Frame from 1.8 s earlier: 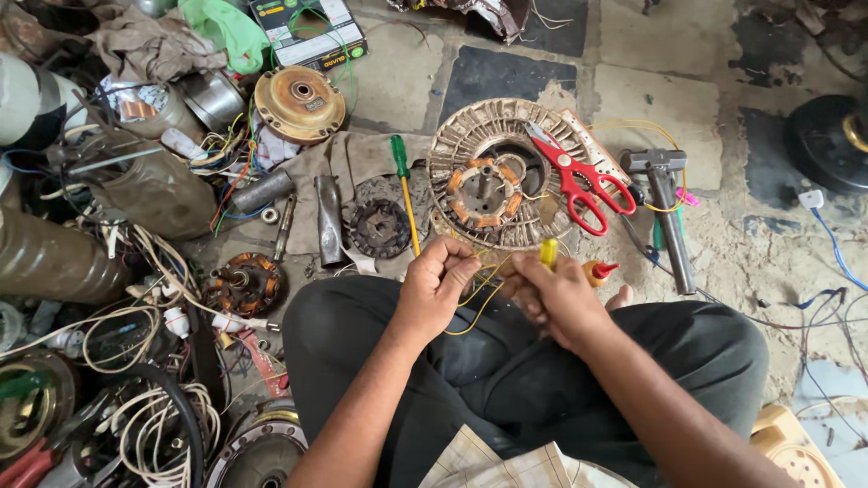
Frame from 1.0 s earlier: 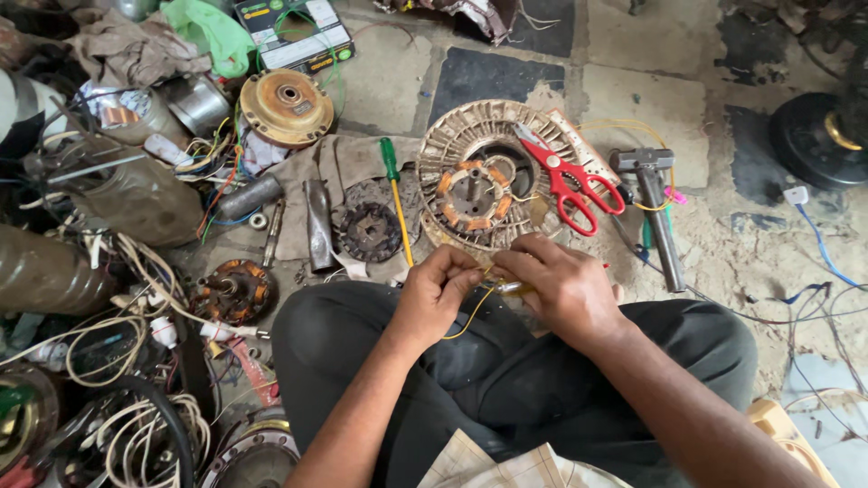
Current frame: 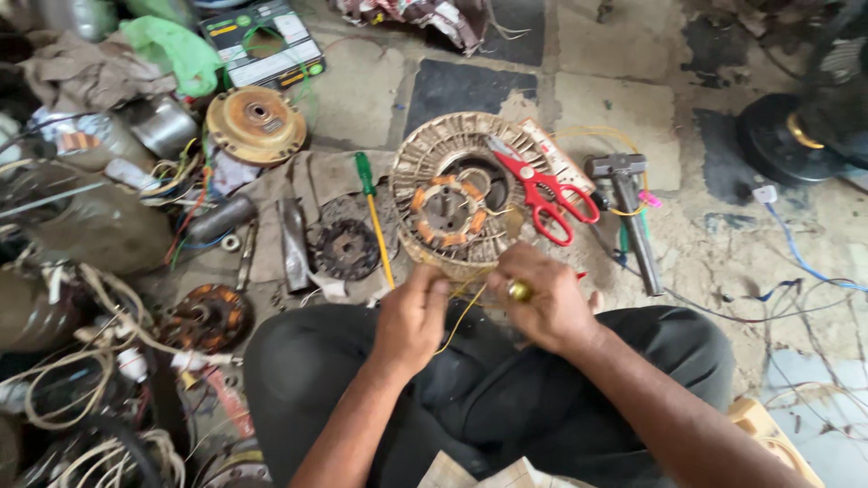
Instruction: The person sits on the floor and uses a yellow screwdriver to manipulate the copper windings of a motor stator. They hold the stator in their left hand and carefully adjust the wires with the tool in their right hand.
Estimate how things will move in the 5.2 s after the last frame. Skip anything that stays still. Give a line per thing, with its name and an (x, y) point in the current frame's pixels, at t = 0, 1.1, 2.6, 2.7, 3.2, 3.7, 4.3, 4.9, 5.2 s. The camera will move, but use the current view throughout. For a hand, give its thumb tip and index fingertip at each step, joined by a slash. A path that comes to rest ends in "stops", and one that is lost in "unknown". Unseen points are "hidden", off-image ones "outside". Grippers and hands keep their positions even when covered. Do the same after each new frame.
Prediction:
yellow tester screwdriver: (518, 290) (583, 168) (557, 288) (548, 280) (508, 310) (511, 305) (566, 272) (548, 257) (553, 254)
yellow test wires: (464, 301) (401, 299) (470, 326) (467, 316) (461, 302) (463, 297) (470, 297) (504, 293) (509, 289)
left hand: (441, 281)/(441, 279) (352, 243)/(354, 239) (406, 278)/(405, 272) (408, 265)/(405, 260) (422, 261)/(417, 257) (421, 260)/(415, 254) (402, 259)/(400, 254) (482, 304)/(485, 299) (487, 279)/(487, 271)
right hand: (492, 281)/(496, 275) (575, 180)/(583, 167) (528, 285)/(527, 273) (520, 280)/(519, 267) (483, 304)/(482, 286) (487, 296)/(487, 280) (537, 262)/(539, 250) (532, 257)/(533, 254) (534, 253)/(536, 246)

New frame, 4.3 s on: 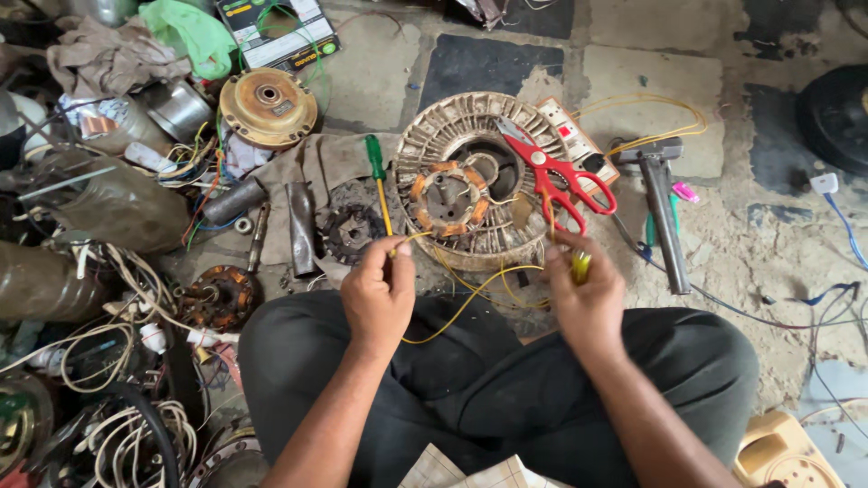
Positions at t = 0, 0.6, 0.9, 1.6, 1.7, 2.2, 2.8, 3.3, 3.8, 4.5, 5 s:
yellow tester screwdriver: (580, 266) (564, 247) stops
yellow test wires: (475, 289) (513, 284) (520, 280) (520, 289) (520, 289) (521, 290) (516, 287) stops
left hand: (404, 247)/(403, 242) (488, 296)/(493, 291) (497, 269)/(498, 260) (492, 270)/(494, 259) (491, 271)/(493, 259) (492, 271)/(494, 261) (486, 278)/(489, 269) (487, 270)/(489, 259) (483, 267)/(486, 256) stops

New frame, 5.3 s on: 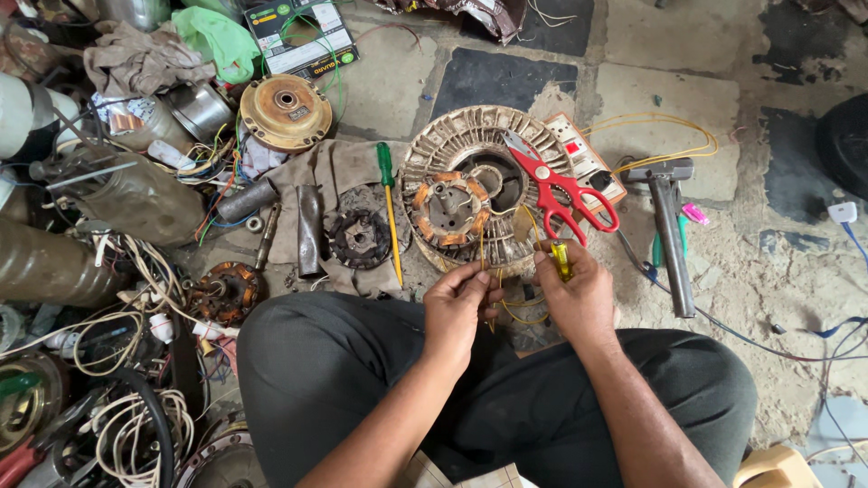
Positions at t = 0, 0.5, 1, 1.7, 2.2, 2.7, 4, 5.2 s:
yellow tester screwdriver: (560, 259) (560, 260) (560, 262) (592, 252) (585, 257) (583, 256) (549, 246) (547, 253)
yellow test wires: (509, 304) (506, 304) (506, 308) (483, 302) (465, 297) (484, 292) stops
left hand: (483, 274)/(487, 266) (480, 279)/(483, 270) (478, 280)/(482, 270) (440, 292)/(442, 284) (382, 283)/(385, 267) (417, 265)/(423, 255) (415, 268)/(420, 261) (418, 271)/(424, 263)
right hand: (539, 256)/(542, 250) (540, 258)/(542, 250) (539, 260)/(544, 252) (570, 249)/(568, 240) (565, 248)/(572, 235) (560, 246)/(562, 232) (528, 238)/(532, 217) (527, 241)/(530, 222)

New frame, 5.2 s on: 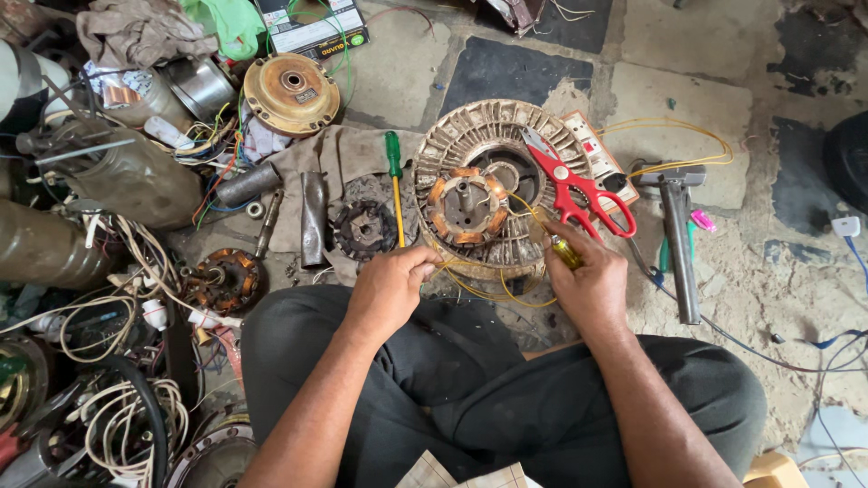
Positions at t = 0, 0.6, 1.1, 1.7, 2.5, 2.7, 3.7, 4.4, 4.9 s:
yellow tester screwdriver: (566, 253) (566, 253) (582, 258) (470, 341) (620, 185) (615, 188) (702, 162) (587, 187) (564, 196)
copper-wound stator with shaft: (467, 206) (467, 206) (467, 206) (467, 206) (467, 206) (467, 206) (453, 210) (442, 195) (433, 189)
yellow test wires: (500, 290) (499, 291) (502, 292) (460, 276) (397, 250) (399, 250) (396, 178) hidden hidden
black plug with yellow leads: (614, 182) (614, 182) (614, 182) (614, 182) (605, 183) (603, 185) (622, 221) stops
left hand: (431, 266)/(438, 258) (433, 267)/(438, 258) (422, 258)/(428, 250) (438, 303)/(437, 301) (363, 202)/(361, 202) (367, 204)/(367, 203) (475, 194)/(452, 142) (473, 168)/(449, 133) (454, 161)/(436, 128)
right hand: (546, 241)/(550, 221) (547, 243)/(551, 224) (566, 244)/(570, 220) (458, 338)/(460, 311) (596, 187)/(622, 185) (598, 190)/(618, 191) (687, 147)/(681, 177) (552, 181)/(559, 179) (546, 186)/(545, 181)

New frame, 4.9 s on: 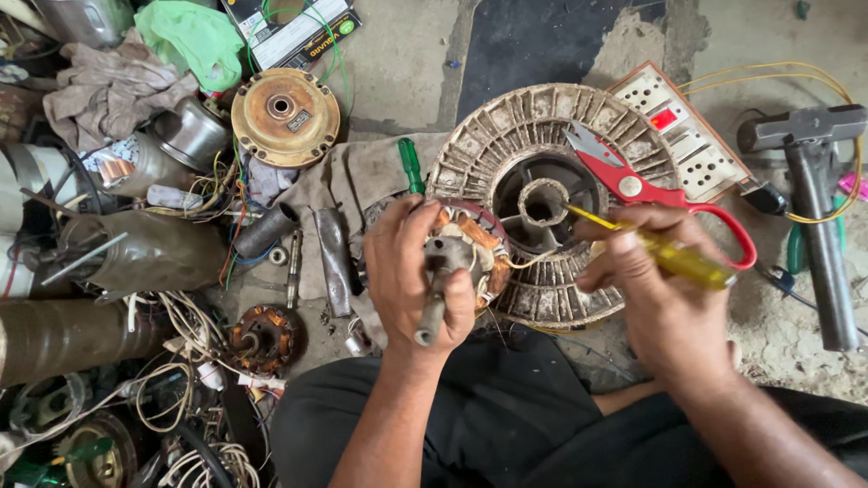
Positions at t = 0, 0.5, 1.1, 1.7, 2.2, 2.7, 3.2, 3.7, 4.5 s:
yellow tester screwdriver: (658, 248) (636, 263) (634, 265) (620, 255) (632, 244) (630, 249) (618, 251) (621, 250) (645, 230)
copper-wound stator with shaft: (454, 258) (465, 261) (468, 264) (466, 263) (466, 262) (466, 263) (469, 263) (472, 265) (476, 268)
left hand: (461, 268)/(433, 201) (486, 276)/(452, 208) (482, 280)/(453, 213) (473, 270)/(446, 211) (471, 265)/(446, 212) (470, 265)/(447, 210) (474, 266)/(452, 213) (487, 267)/(456, 211) (475, 266)/(459, 216)
right hand: (624, 238)/(624, 219) (603, 264)/(598, 247) (597, 270)/(591, 247) (599, 261)/(582, 246) (621, 246)/(601, 229) (610, 257)/(595, 241) (593, 257)/(581, 240) (601, 257)/(584, 242) (638, 225)/(613, 201)

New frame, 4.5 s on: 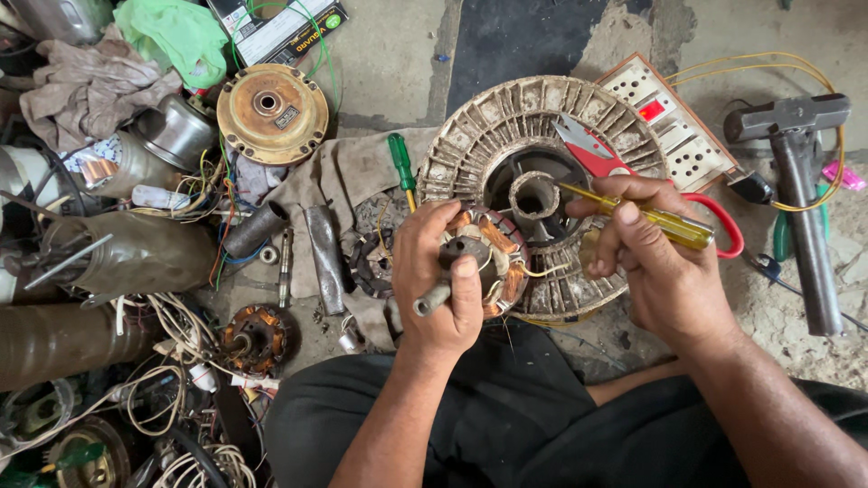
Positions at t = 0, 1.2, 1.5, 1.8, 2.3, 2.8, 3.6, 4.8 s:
yellow tester screwdriver: (637, 216) (638, 227) (633, 227) (633, 222) (641, 223) (667, 224) (659, 235) (641, 216)
copper-wound stator with shaft: (472, 260) (474, 262) (479, 263) (490, 270) (504, 280) (521, 292) (527, 295) (540, 299)
left hand: (470, 255)/(452, 207) (471, 268)/(452, 210) (478, 268)/(458, 212) (514, 290)/(488, 220) (540, 304)/(507, 229) (556, 322)/(532, 242) (563, 325)/(542, 245) (564, 329)/(548, 252)
right hand: (630, 211)/(605, 188) (624, 224)/(615, 210) (618, 224)/(608, 206) (611, 221)/(599, 208) (631, 219)/(612, 211) (637, 225)/(621, 225) (618, 244)/(609, 237) (627, 212)/(611, 223)

